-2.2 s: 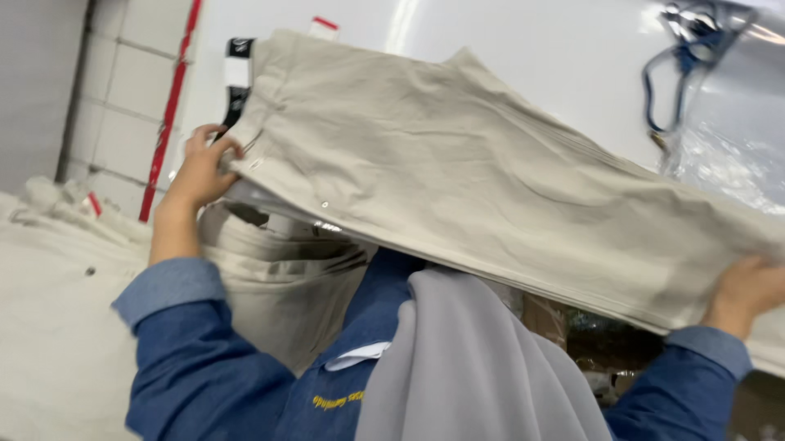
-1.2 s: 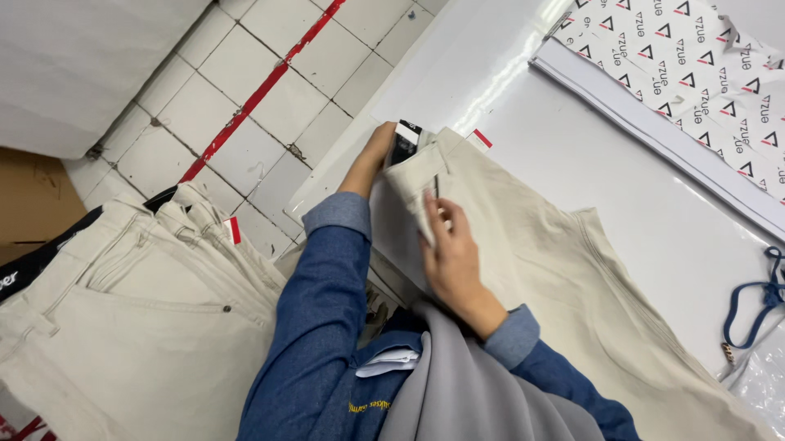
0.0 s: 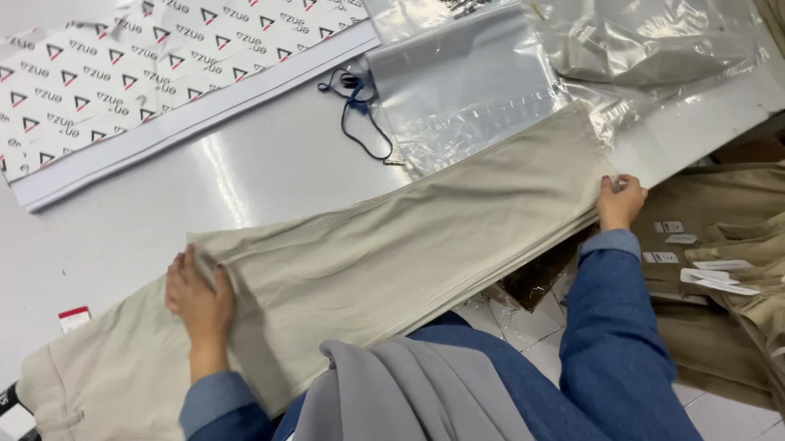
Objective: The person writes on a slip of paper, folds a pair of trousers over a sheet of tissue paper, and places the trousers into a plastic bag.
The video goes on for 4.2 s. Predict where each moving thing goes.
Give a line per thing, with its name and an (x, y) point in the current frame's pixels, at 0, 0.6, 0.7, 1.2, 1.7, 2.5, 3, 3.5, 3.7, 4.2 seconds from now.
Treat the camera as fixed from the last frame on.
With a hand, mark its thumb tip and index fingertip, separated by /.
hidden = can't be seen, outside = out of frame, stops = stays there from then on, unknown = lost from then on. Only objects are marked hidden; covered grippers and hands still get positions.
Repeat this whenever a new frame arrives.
beige trousers: (319, 282) (345, 269) (344, 262) (338, 266) stops
stack of white tissue paper: hidden outside outside outside outside (176, 37) (255, 120) (303, 147) (321, 150) (300, 150)
logo-patterned folding board: (172, 80) (172, 80) (172, 80) (172, 80) (172, 80) (172, 80) (172, 80) (174, 53) (180, 55) (181, 53)
left hand: (218, 278)/(191, 258) (291, 243)/(249, 223) (293, 246)/(249, 225) (292, 235)/(251, 224) (295, 233)/(255, 224) (80, 182)/(29, 170) (334, 174)/(304, 107) (222, 131)/(201, 68) (224, 135)/(216, 70) (223, 120)/(244, 105)
right hand: (612, 183)/(629, 179) (357, 92)/(347, 77) outside outside outside outside (321, 69)/(330, 56) (369, 106)/(372, 96) (384, 114)/(387, 107) (356, 119)/(360, 111)

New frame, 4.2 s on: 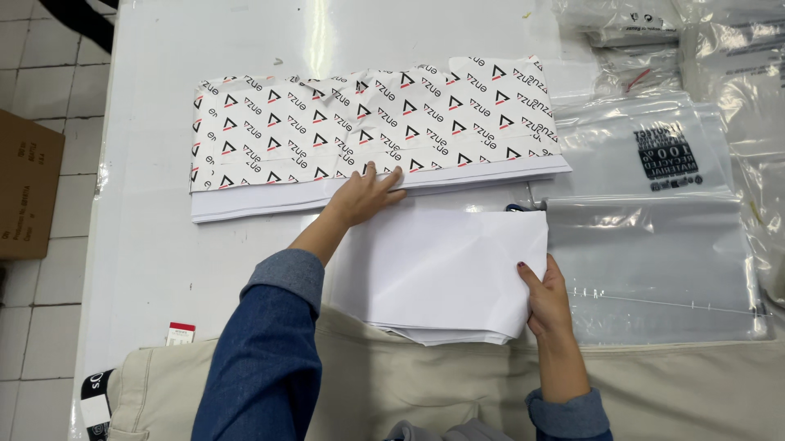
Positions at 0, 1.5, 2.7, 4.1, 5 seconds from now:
stack of white tissue paper: (448, 272) (412, 255) (450, 223) (449, 214) (449, 214)
single white tissue sheet: hidden hidden (408, 241) outside outside
logo-patterned folding board: (374, 137) (379, 137) (386, 166) stops
left hand: (381, 205)/(406, 197) (384, 193)/(421, 191) (367, 367)/(372, 345) outside outside
right hand: (519, 268)/(524, 258) (477, 238)/(482, 229) (441, 270)/(453, 250) (316, 429)/(338, 393) (514, 424)/(537, 406)

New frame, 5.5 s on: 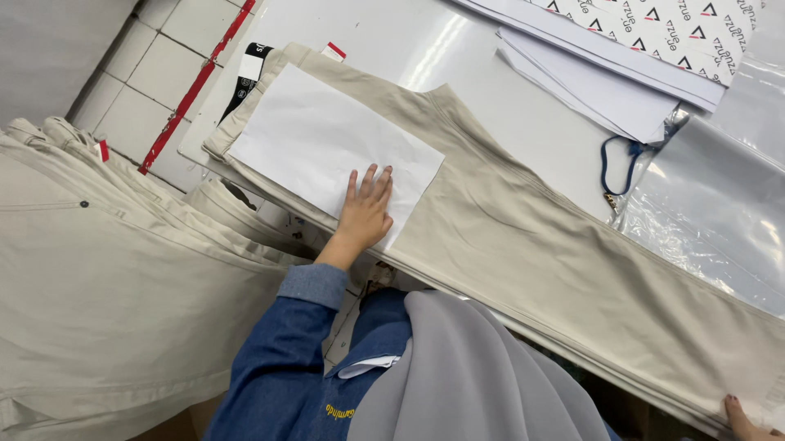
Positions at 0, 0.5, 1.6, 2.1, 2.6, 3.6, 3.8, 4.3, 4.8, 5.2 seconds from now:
beige trousers: (491, 233) (488, 226) (431, 197) (424, 178) (419, 183) (498, 224) (499, 233) (472, 207) (447, 171) (473, 172)
single white tissue sheet: (335, 153) (340, 138) (329, 141) (332, 136) (330, 134) hidden hidden hidden hidden hidden
left hand: (390, 220)/(395, 182) (412, 223)/(432, 196) (403, 225)/(421, 191) (415, 156)/(422, 138) (401, 150)/(417, 143) (473, 152)/(482, 132) (483, 143)/(489, 133) (411, 165)/(399, 146) (466, 272)/(487, 261) (439, 153)/(457, 133)

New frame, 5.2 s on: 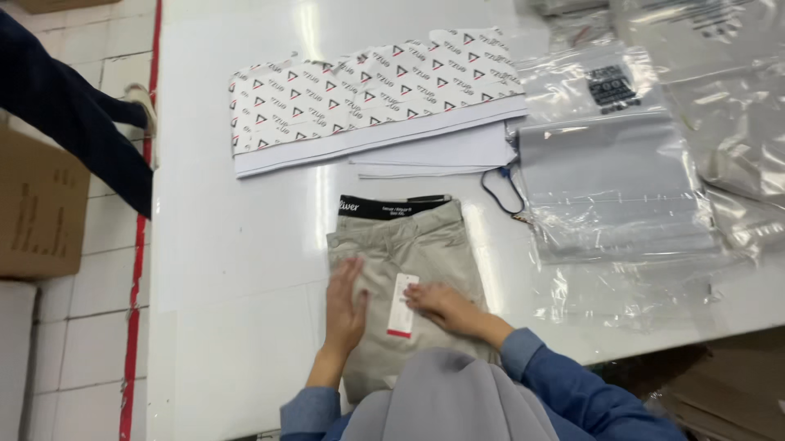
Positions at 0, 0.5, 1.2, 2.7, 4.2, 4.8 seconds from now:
beige trousers: (405, 288) (404, 282) (401, 299) (401, 299) (396, 272) (402, 278)
clear plastic bag with black print: (607, 184) (600, 169) (552, 308) (407, 294) (328, 190) (417, 169)
left hand: (368, 302)/(370, 276) (422, 333)/(422, 294) (469, 377)/(500, 342) (370, 402)/(365, 380) (398, 306)/(397, 302) (366, 267)/(349, 236)
right hand: (423, 301)/(408, 296) (615, 184)/(610, 185) (452, 366)/(462, 358) (448, 345)/(445, 328) (422, 211)/(427, 208) (477, 262)/(485, 238)

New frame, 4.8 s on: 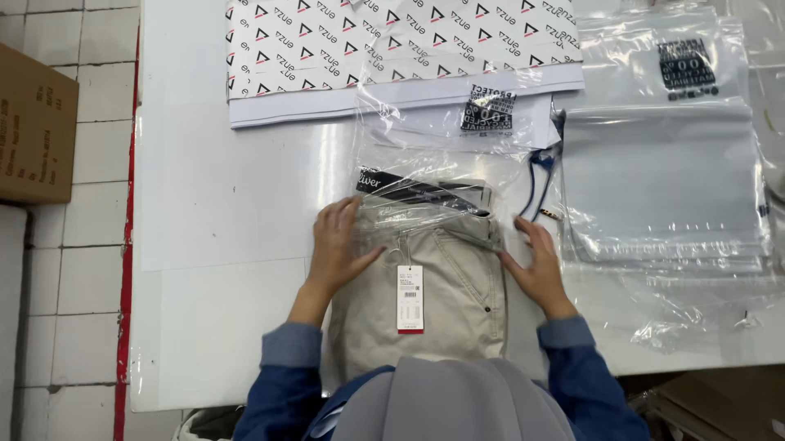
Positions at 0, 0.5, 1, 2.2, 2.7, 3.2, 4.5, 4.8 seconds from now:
beige trousers: (417, 282) (417, 282) (416, 275) (469, 285) (387, 246) (382, 263) (389, 236) (389, 236)
clear plastic bag with black print: (448, 141) (460, 165) (416, 243) (475, 257) (400, 211) (390, 250) stops
left hand: (380, 251)/(364, 215) (333, 267)/(327, 238) (329, 334)/(334, 326) (439, 433)/(443, 405) (338, 328)/(310, 299) (393, 363)/(366, 326) (358, 401)/(352, 384) (342, 402)/(331, 385)
right hand: (504, 260)/(518, 234) (513, 266)/(538, 254) (506, 327)/(505, 317) (404, 306)/(402, 280) (478, 213)/(480, 205) (398, 344)/(393, 318) (403, 377)/(397, 359) (347, 401)/(349, 394)

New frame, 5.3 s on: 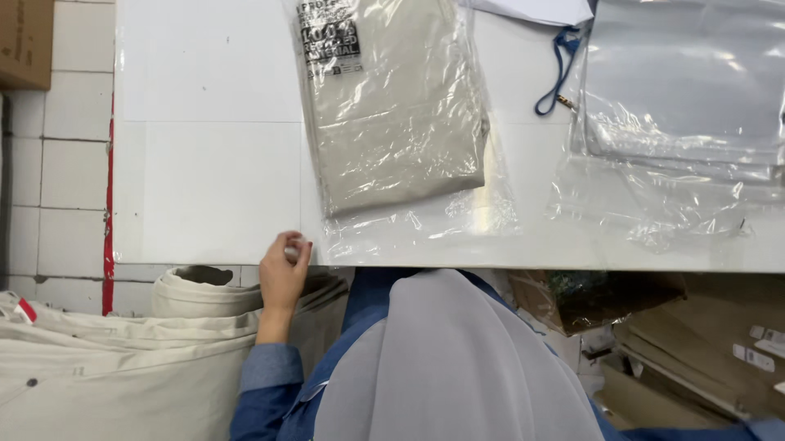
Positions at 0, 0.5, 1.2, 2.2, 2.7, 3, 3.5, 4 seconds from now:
beige trousers: (392, 104) (392, 104) (392, 95) outside (183, 7) stops
beige trousers: (104, 398) (104, 398) (104, 398) outside outside outside outside outside
clear plastic bag with black print: (399, 116) (395, 115) (392, 95) outside (183, 7) stops
left hand: (312, 252)/(307, 247) (332, 249)/(344, 238) (357, 184)/(323, 152) outside outside outside outside outside/(343, 386)
right hand: (703, 306)/(709, 311) (509, 210)/(487, 202) (440, 202)/(446, 162) outside (245, 261)/(258, 223) (221, 414)/(220, 421) outside (370, 391)/(400, 386)

